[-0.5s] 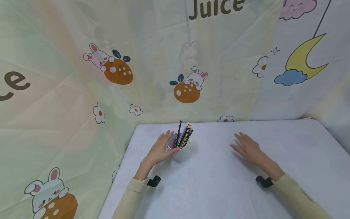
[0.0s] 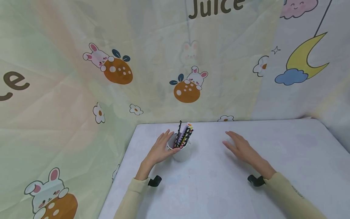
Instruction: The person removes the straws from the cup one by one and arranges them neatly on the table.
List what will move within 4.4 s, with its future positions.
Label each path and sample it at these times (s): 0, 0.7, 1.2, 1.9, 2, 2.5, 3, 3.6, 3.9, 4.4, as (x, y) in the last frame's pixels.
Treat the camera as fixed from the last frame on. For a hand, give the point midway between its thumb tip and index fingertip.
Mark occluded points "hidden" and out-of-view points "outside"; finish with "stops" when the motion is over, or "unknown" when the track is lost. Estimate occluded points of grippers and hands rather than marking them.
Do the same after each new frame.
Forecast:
right hand: (227, 138) (216, 135) (205, 132) (194, 130) (193, 131) (191, 133) (189, 136) (189, 138) (190, 136) (191, 132)

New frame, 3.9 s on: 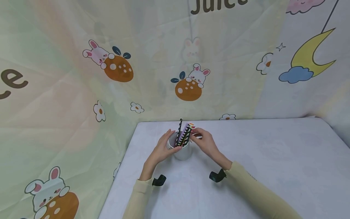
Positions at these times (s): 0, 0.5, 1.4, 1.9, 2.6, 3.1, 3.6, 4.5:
red and white striped straw: (188, 137) (189, 134) (196, 126) (202, 119) (209, 119) (215, 121) (220, 125) (223, 128)
right hand: (191, 135) (193, 131) (198, 123) (204, 118) (211, 114) (211, 120) (214, 126) (217, 129)

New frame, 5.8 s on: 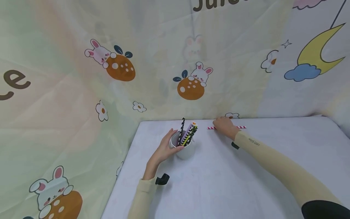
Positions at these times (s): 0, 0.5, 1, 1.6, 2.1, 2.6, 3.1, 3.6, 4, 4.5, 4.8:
right hand: (220, 128) (218, 128) (215, 126) (213, 119) (208, 120) (200, 126) (197, 130) (194, 133) stops

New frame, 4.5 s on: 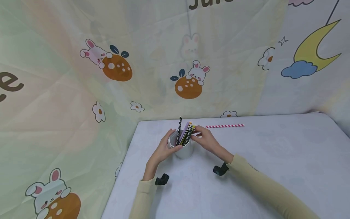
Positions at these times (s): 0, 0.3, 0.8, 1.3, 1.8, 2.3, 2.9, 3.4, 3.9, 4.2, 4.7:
yellow straw: (188, 137) (188, 137) (189, 136) (189, 134) (192, 130) (194, 128) (200, 124) (206, 119) (211, 117) (213, 117) (216, 118)
right hand: (190, 133) (191, 133) (191, 133) (192, 132) (194, 128) (197, 127) (203, 122) (208, 118) (216, 115) (219, 115) (219, 117)

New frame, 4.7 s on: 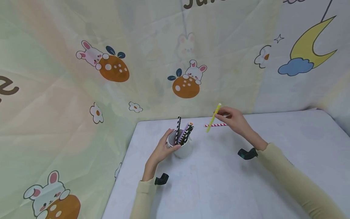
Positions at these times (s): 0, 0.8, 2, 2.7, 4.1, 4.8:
yellow straw: (214, 117) (219, 122) (225, 126) (225, 130) stops
right hand: (217, 116) (219, 123) (221, 128) (218, 131) stops

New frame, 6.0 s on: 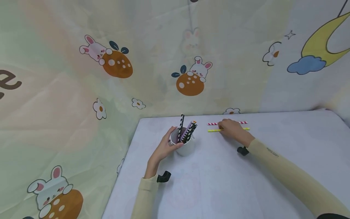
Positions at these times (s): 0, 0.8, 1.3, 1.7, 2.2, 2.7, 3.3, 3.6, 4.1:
right hand: (222, 132) (222, 132) (217, 129) (210, 127) (201, 129) (197, 130) (193, 131) stops

